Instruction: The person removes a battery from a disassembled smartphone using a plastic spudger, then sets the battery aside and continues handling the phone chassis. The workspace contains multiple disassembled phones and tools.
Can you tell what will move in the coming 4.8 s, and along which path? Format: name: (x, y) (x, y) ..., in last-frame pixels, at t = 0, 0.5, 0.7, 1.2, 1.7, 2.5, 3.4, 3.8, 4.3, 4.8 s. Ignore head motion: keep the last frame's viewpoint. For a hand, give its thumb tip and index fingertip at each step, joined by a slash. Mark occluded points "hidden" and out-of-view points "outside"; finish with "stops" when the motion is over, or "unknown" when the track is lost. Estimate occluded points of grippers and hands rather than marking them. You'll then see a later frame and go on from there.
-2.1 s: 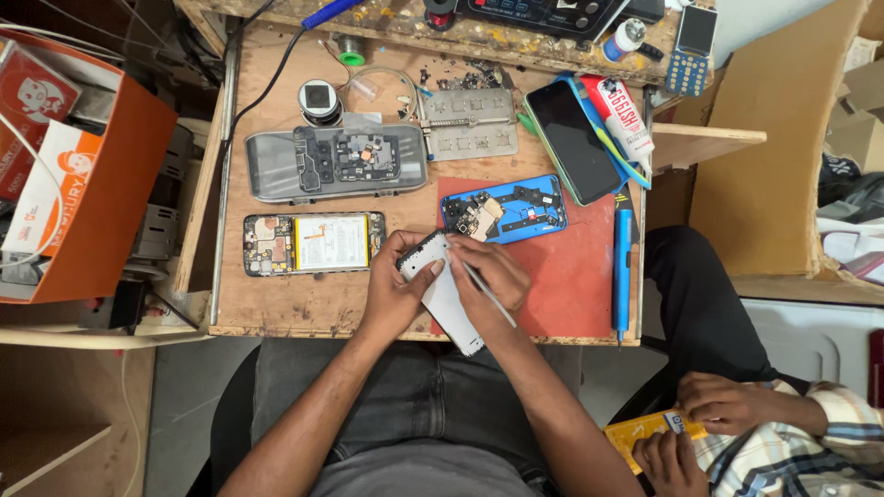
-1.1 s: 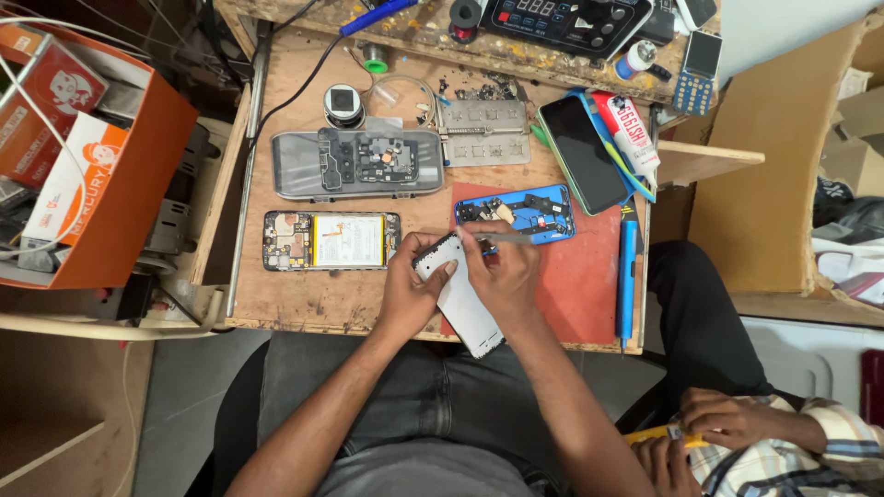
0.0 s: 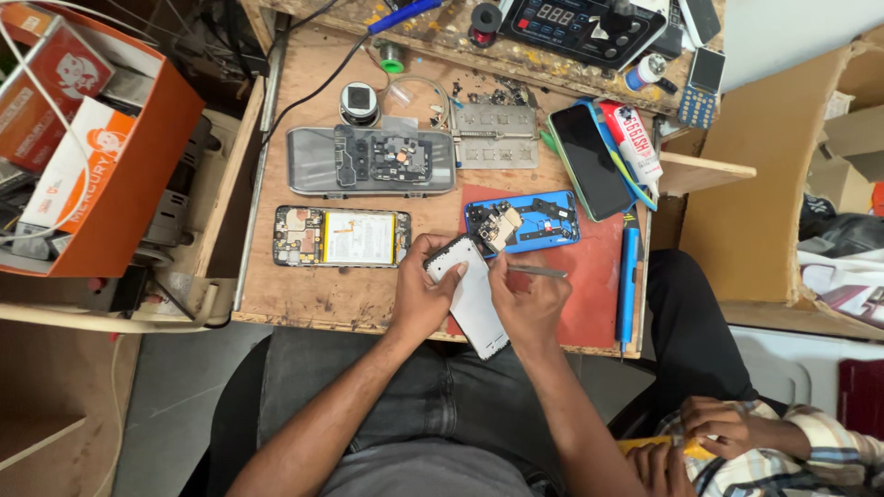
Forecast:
phone chassis with battery and white backing: (470, 297) (472, 301) (482, 303) (507, 306) (519, 305) (499, 354) (502, 344) (495, 343) (511, 342) (470, 307)
metal tweezers: (530, 269) (568, 257) (741, 314) (595, 328) (595, 336) (501, 465) (531, 440) (524, 451) (503, 442) (586, 323)
left hand: (465, 265)/(457, 245) (465, 272)/(454, 252) (518, 431)/(516, 392) (490, 285)/(475, 269) (509, 298)/(478, 248) (497, 333)/(498, 267) (496, 315)/(482, 281) (482, 307)/(478, 280) (457, 298)/(495, 240) (418, 254)/(482, 226)
right hand: (501, 255)/(507, 261) (523, 258)/(530, 253) (707, 326)/(689, 335) (558, 337)/(567, 315) (554, 332)/(567, 338) (512, 424)/(522, 417) (520, 369)/(542, 388) (518, 369)/(535, 389) (510, 395)/(526, 403) (579, 334)/(584, 318)

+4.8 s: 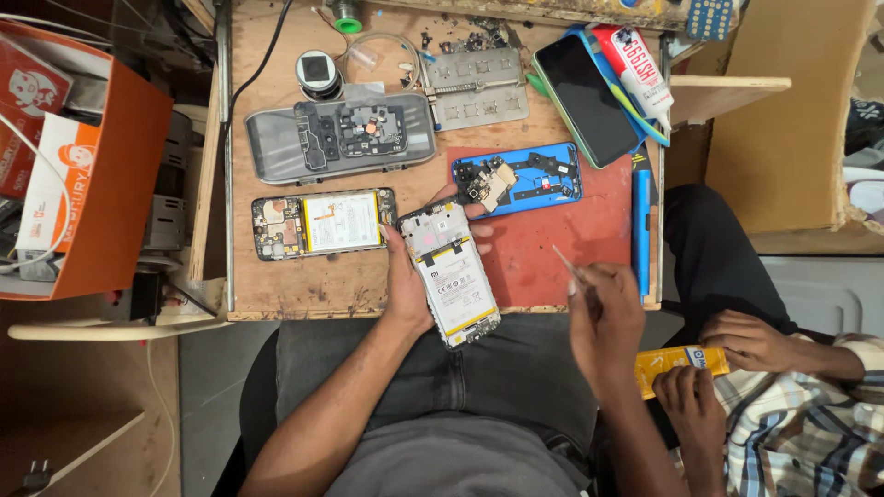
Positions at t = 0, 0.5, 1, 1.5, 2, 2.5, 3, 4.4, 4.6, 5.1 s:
metal tweezers: (577, 273) (561, 252) stops
left hand: (382, 226)/(454, 184) (389, 218)/(460, 189) (407, 223)/(469, 192) (407, 229)/(465, 197) stops
right hand: (574, 285)/(577, 268) (563, 259)/(568, 244) (450, 274)/(443, 265) (450, 260)/(448, 250) (447, 267)/(445, 262) (450, 276)/(443, 261) (452, 262)/(454, 257) (453, 262)/(456, 254) (455, 262)/(456, 249) (452, 265)/(445, 253)

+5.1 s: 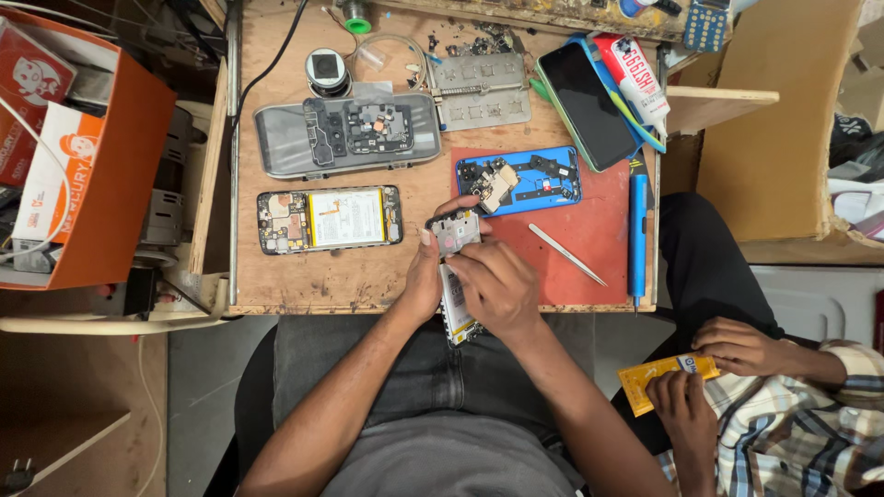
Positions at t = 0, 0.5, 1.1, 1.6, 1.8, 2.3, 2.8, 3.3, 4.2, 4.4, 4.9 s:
phone chassis with battery and white backing: (456, 275) (458, 277) (464, 281) (467, 283) (468, 283) (470, 283) (470, 285) (469, 285) (467, 287) stops
left hand: (420, 231)/(470, 199) (427, 238)/(478, 204) (434, 242)/(489, 210) (439, 244)/(469, 230) (438, 244)/(475, 235) (441, 244)/(486, 224) (442, 244)/(503, 219) (446, 239)/(509, 226) (462, 232)/(510, 239) (463, 233)/(504, 231) (464, 234)/(510, 235)
right hand: (458, 266)/(453, 253) (471, 253)/(464, 246) (477, 249)/(471, 243) (475, 232)/(479, 233) (481, 225)/(480, 226) (488, 204)/(494, 207) (519, 168)/(525, 171) (550, 146)/(553, 150) (532, 191)/(525, 191) (502, 240)/(490, 232) (517, 273)/(506, 255)

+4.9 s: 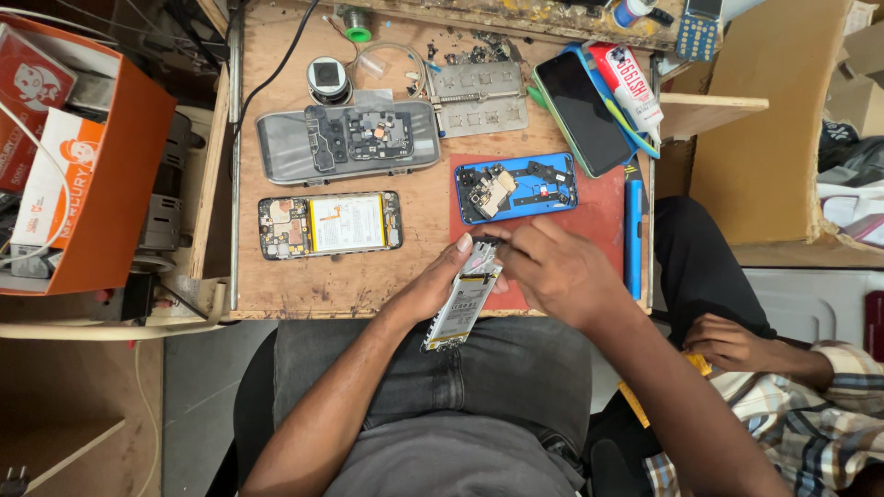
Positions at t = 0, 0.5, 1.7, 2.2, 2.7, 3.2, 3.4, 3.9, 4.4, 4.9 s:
phone chassis with battery and white backing: (464, 294) (484, 319) (498, 288) (497, 287) (496, 289) (498, 290) (494, 290) (496, 291) (500, 298) (507, 294)
metal tweezers: (571, 257) (571, 257) (602, 267) (606, 304) (562, 305) (568, 300) (572, 303) (566, 298) (574, 300) (587, 301)
left hand: (463, 237)/(508, 238) (528, 264)/(535, 274) (531, 279)/(534, 274) (531, 270)/(530, 264) (531, 268)/(530, 262) (532, 270)/(530, 263) (530, 270)/(532, 261) (527, 265)/(533, 257) (497, 334)/(502, 269) (523, 329)/(510, 269)
right hand: (516, 274)/(504, 257) (548, 279)/(549, 272) (588, 276)/(594, 271) (582, 324)/(589, 310) (540, 317)/(545, 302) (546, 307)/(550, 298) (560, 303)/(552, 289) (554, 302)/(552, 308) (558, 304)/(556, 298) (557, 300)/(562, 294)

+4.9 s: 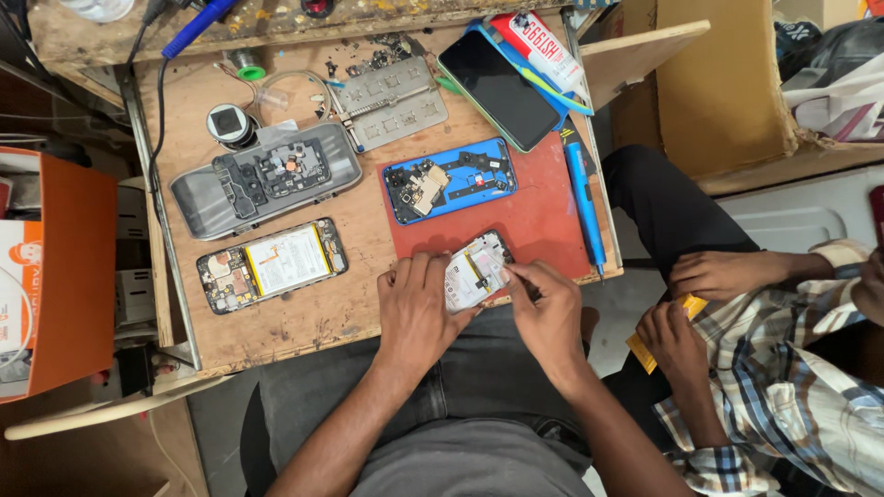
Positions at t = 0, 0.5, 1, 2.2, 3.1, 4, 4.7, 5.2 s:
metal tweezers: (512, 273) (527, 264) (537, 261) (502, 279) (521, 270) (551, 256) (506, 269) (506, 273)
right hand: (506, 275)/(510, 267) (527, 265)/(524, 267) (538, 262)/(534, 260) (489, 285)/(501, 271) (512, 269)/(512, 266) (548, 255)/(550, 251) (515, 275)/(507, 260) (505, 276)/(509, 275)

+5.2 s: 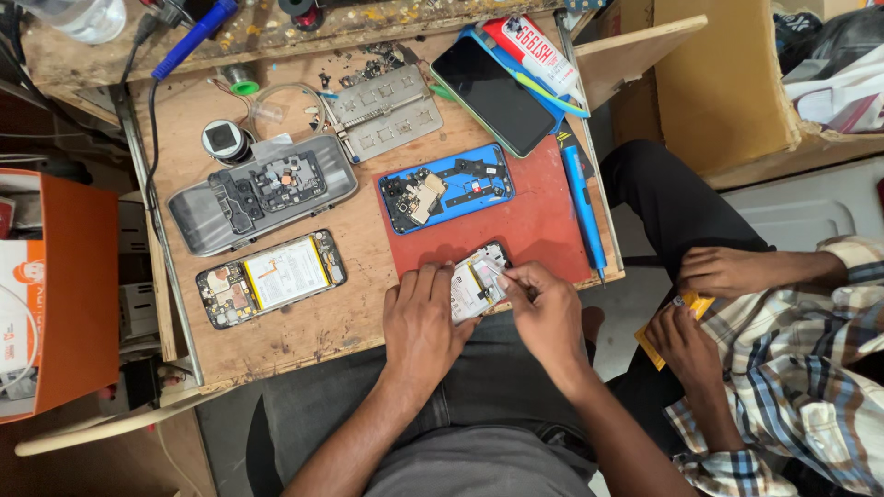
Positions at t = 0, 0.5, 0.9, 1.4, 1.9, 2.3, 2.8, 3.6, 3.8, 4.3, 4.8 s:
metal tweezers: (506, 277) (528, 271) (556, 258) (527, 272) (498, 276) (497, 277) (520, 279) (571, 255) (562, 255) (508, 284) (503, 284)
right hand: (504, 281)/(509, 279) (528, 268)/(526, 271) (558, 259)/(557, 260) (517, 276)/(521, 273) (505, 275)/(507, 268) (502, 281)/(503, 273) (509, 277)/(508, 278) (567, 256)/(567, 257) (559, 258)/(557, 258) (494, 285)/(506, 280) (501, 288)/(511, 279)

